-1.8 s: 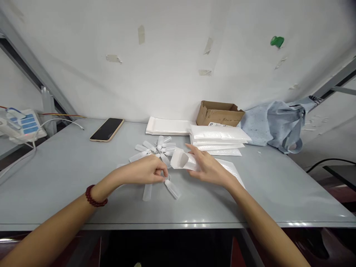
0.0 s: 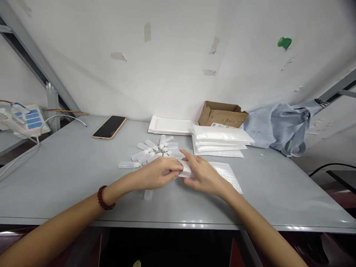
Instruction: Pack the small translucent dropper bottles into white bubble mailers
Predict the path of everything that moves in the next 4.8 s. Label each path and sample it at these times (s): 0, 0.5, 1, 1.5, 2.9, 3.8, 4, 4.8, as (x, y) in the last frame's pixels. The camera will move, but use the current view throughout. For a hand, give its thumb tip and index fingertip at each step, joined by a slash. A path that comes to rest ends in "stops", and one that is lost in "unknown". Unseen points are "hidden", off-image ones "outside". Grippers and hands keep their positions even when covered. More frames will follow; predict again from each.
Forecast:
translucent dropper bottle: hidden (162, 174) (165, 165) (157, 151) hidden hidden hidden hidden
left hand: (176, 171)/(179, 179) (166, 168)/(166, 165) (166, 170)/(166, 163) (163, 158)/(163, 147) (177, 170)/(182, 177) (173, 157)/(171, 168) (174, 161)/(167, 168) (172, 168)/(166, 174)
right hand: (187, 177)/(180, 150) (191, 168)/(187, 143) (190, 169)/(186, 144) (190, 168)/(186, 144) (186, 178)/(178, 151) (189, 172)/(186, 144) (182, 177)/(181, 148) (179, 174)/(181, 169)

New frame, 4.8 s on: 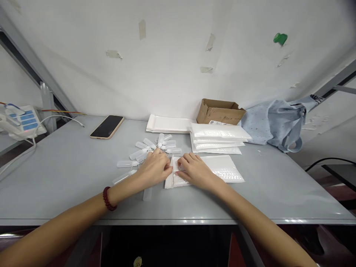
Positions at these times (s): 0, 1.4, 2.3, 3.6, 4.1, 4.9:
white bubble mailer: (205, 170) (215, 164) (224, 127) stops
left hand: (171, 166)/(165, 173) (180, 174)/(182, 169) (203, 127)/(198, 130) (169, 130)/(168, 128) (168, 127)/(169, 128) (156, 124)/(157, 128)
right hand: (178, 172)/(180, 167) (193, 167)/(188, 170) (204, 156)/(201, 150) (208, 141)/(210, 127) (185, 161)/(179, 152) (185, 160)/(180, 153)

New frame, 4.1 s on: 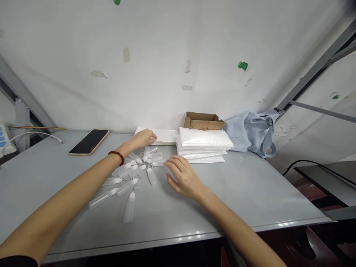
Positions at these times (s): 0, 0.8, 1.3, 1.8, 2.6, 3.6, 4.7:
white bubble mailer: (160, 134) (155, 133) (142, 129) (169, 180) (165, 174) (178, 174) (179, 172)
translucent dropper bottle: (130, 208) (130, 208) (130, 208) (130, 208) (130, 208) (133, 208) (154, 167)
left hand: (154, 139)/(156, 140) (142, 137)/(143, 141) (128, 138)/(129, 140) (164, 189)/(167, 191) (149, 172)/(148, 175) (141, 198)/(123, 201) (150, 164)/(153, 162)
right hand: (169, 173)/(163, 165) (169, 173)/(164, 166) (195, 153)/(194, 142) (162, 196)/(165, 163) (173, 189)/(170, 156) (174, 180)/(168, 162) (173, 179)/(169, 160)

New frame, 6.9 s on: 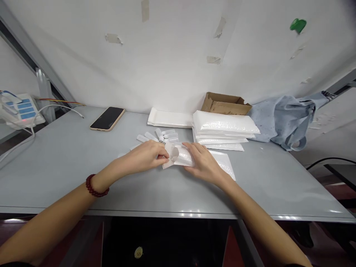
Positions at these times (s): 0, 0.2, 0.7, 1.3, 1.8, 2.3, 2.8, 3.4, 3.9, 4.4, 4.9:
white bubble mailer: (200, 159) (200, 159) (200, 163) (208, 151) (208, 152) (208, 153) (206, 160) (206, 162) (204, 166) (203, 164) (203, 162)
translucent dropper bottle: hidden hidden hidden (168, 157) (168, 157) (173, 150) (177, 153) hidden hidden hidden hidden
left hand: (170, 160)/(168, 165) (168, 162)/(166, 168) (169, 162)/(165, 170) (159, 153)/(168, 152) (162, 154)/(168, 154) (167, 155)/(173, 152) (172, 159)/(176, 159) (168, 160)/(165, 167) (170, 166)/(164, 170) (171, 170)/(167, 174) (172, 151)/(165, 156)
right hand: (186, 165)/(180, 145) (185, 166)/(179, 146) (182, 170)/(175, 151) (193, 154)/(192, 137) (192, 156)/(191, 137) (192, 158)/(191, 138) (186, 165)/(182, 145) (185, 166)/(180, 146) (182, 171)/(174, 151) (182, 172)/(174, 152) (184, 167)/(178, 145)

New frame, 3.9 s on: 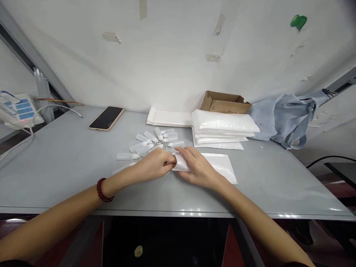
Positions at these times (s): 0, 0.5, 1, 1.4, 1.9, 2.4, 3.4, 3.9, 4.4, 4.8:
white bubble mailer: (204, 165) (202, 163) (203, 161) (200, 163) (205, 164) (205, 162) (228, 168) (228, 159) (232, 160) (233, 161)
left hand: (169, 165)/(163, 170) (170, 170)/(166, 174) (171, 150)/(164, 155) (171, 161)/(160, 170) (175, 162)/(169, 170) (168, 164)/(172, 169) (197, 164)/(197, 168) (193, 164)/(188, 160) (189, 153)/(185, 157) (161, 122)/(160, 119)
right hand: (181, 170)/(173, 151) (181, 171)/(173, 151) (183, 166)/(177, 145) (182, 160)/(180, 157) (179, 166)/(178, 164) (185, 170)/(177, 168) (197, 150)/(198, 154) (194, 157)/(195, 162) (190, 160)/(190, 165) (189, 158)/(191, 165)

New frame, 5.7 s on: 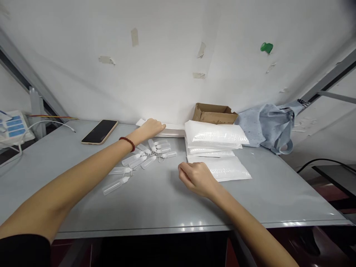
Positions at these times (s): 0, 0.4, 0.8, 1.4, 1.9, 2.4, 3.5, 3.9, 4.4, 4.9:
white bubble mailer: (164, 128) (155, 120) (167, 143) (180, 150) (192, 171) (199, 170) (197, 175) (195, 174) stops
translucent dropper bottle: (137, 162) (137, 162) hidden hidden hidden (137, 162) (164, 171) hidden hidden hidden
translucent dropper bottle: (116, 185) (116, 185) (116, 185) (116, 185) (116, 185) (116, 185) (116, 185) (116, 185) (120, 198) (148, 158)
left hand: (156, 127)/(160, 130) (139, 129)/(143, 124) (165, 152)/(176, 145) (161, 148)/(163, 142) (169, 170)/(167, 169) (150, 153)/(142, 159) (158, 178)/(154, 177) (162, 171)/(168, 173) (139, 187)/(127, 187) (154, 153)/(151, 157)
right hand: (182, 169)/(183, 176) (199, 151)/(201, 154) (188, 157)/(185, 151) (201, 154)/(195, 150) (172, 189)/(171, 153) (184, 174)/(180, 160) (180, 179)/(173, 160) (179, 179)/(173, 158) (181, 177)/(175, 157) (181, 176)/(176, 155)

